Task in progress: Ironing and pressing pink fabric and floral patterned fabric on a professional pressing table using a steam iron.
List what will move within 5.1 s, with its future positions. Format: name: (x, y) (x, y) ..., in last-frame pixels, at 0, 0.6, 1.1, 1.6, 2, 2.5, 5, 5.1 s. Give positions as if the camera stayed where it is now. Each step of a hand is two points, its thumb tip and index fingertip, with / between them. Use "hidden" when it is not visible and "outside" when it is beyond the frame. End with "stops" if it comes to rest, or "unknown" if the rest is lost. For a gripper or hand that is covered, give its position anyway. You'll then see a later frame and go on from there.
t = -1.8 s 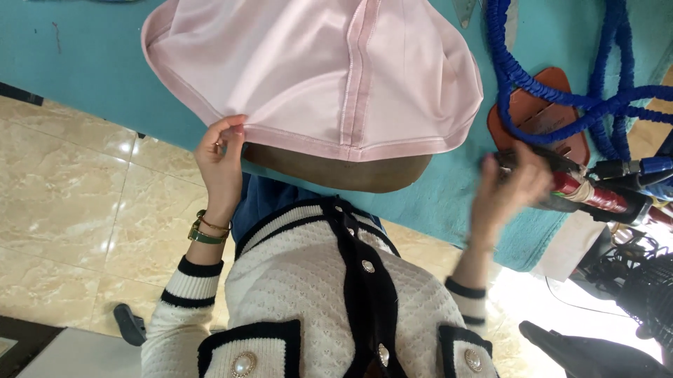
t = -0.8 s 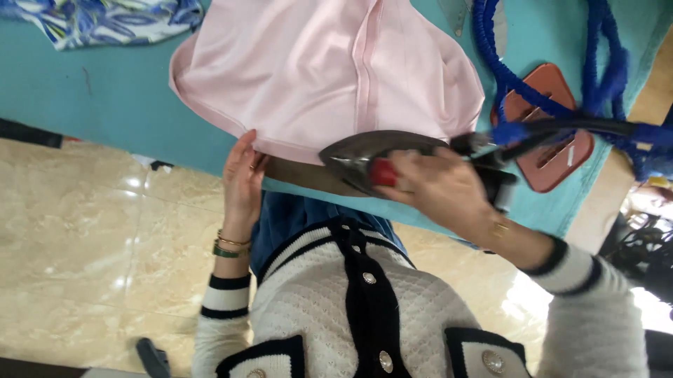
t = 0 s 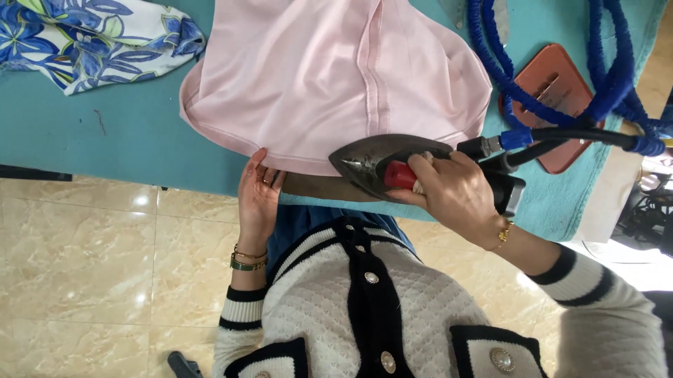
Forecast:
steam iron with red handle: (415, 171) (410, 142) (407, 170) (384, 171) (402, 145) (466, 175) (589, 158) (589, 158)
pink satin garment: (334, 82) (325, 86) (327, 84) (329, 82) (326, 83) (335, 90) (354, 86) (347, 93)
left hand: (251, 169)/(262, 151) (251, 170)/(260, 155) (249, 171)/(257, 154) (246, 175)/(254, 156) (246, 173)/(255, 154) (262, 173)/(260, 151) outside/(387, 4) (360, 2)/(332, 21)
right hand: (389, 192)/(415, 171) (386, 141)/(412, 125) (377, 194)/(401, 172) (347, 200)/(373, 176) (372, 165)/(402, 139) (444, 200)/(459, 170) (421, 213)/(412, 211) (432, 211)/(421, 204)

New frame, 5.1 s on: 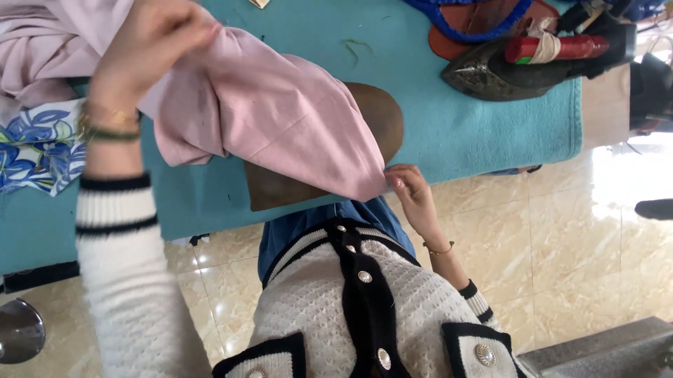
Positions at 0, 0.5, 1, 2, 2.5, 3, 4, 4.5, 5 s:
pink satin garment: (252, 105) (243, 132) (249, 128) (152, 168) (75, 175) (191, 22) (218, 91) (221, 73) outside
left hand: (216, 25)/(198, 52) (188, 118)/(180, 102) (119, 90)/(113, 84) (51, 192)/(87, 178) unknown
right hand: (394, 179)/(385, 176) (345, 132)/(359, 118) (428, 85)/(430, 92) (207, 110)/(151, 85) (121, 129)/(107, 108) outside (376, 61)/(377, 67) outside outside

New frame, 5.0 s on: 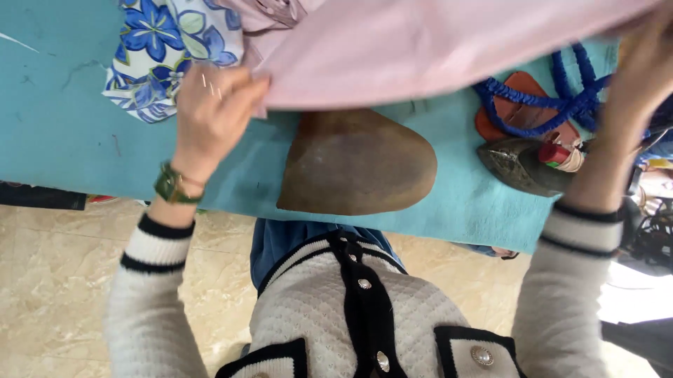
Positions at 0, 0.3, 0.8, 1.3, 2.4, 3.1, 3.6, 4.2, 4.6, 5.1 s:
steam iron with red handle: (552, 168) (552, 168) (552, 168) (552, 168) (462, 203) (397, 173) (420, 196) (397, 130) (426, 172) (347, 177)
pink satin garment: (405, 47) (372, 96) (373, 98) (378, 111) (397, 102) (416, 84) (407, 101) (369, 84) stops
left hand: (270, 87)/(263, 78) (268, 157)/(275, 156) (313, 150)/(319, 150) (380, 207)/(387, 171) (310, 173)/(297, 145) (317, 182)/(307, 152) (293, 182)/(285, 149) (287, 180)/(284, 150) (286, 182)/(285, 150) (247, 197)/(252, 168)
right hand: (666, 14)/(653, 20) (479, 151)/(479, 145) (448, 152)/(439, 147) (409, 192)/(410, 158) (442, 220)/(458, 176) (343, 169)/(374, 154) (376, 208)/(409, 193) (368, 120)/(403, 106) (415, 190)/(442, 171) (311, 194)/(340, 173)

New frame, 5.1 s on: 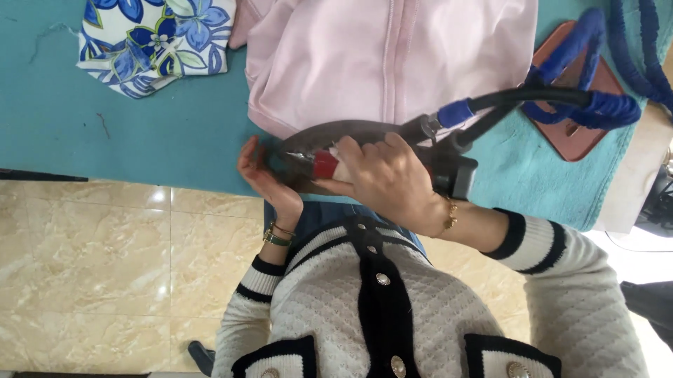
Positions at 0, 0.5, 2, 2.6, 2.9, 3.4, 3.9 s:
steam iron with red handle: (357, 163) (423, 161) (600, 143) (607, 147) stops
pink satin garment: (384, 63) (384, 63) (384, 63) (421, 68) (409, 72) (392, 20) (375, 19)
blue and white floral fabric: (156, 42) (156, 42) (156, 42) (156, 42) (156, 42) (145, 23) outside
left hand: (248, 180)/(251, 146) (221, 197)/(226, 171) (353, 171)/(358, 146) (288, 130)/(264, 113) (386, 170)/(380, 152) (279, 72)/(235, 41) outside
right hand: (317, 182)/(349, 157) (399, 182)/(435, 160) (591, 151)/(602, 130) (498, 139)/(522, 105) (473, 134)/(470, 88) (495, 77)/(494, 50) (529, 99)/(518, 73)

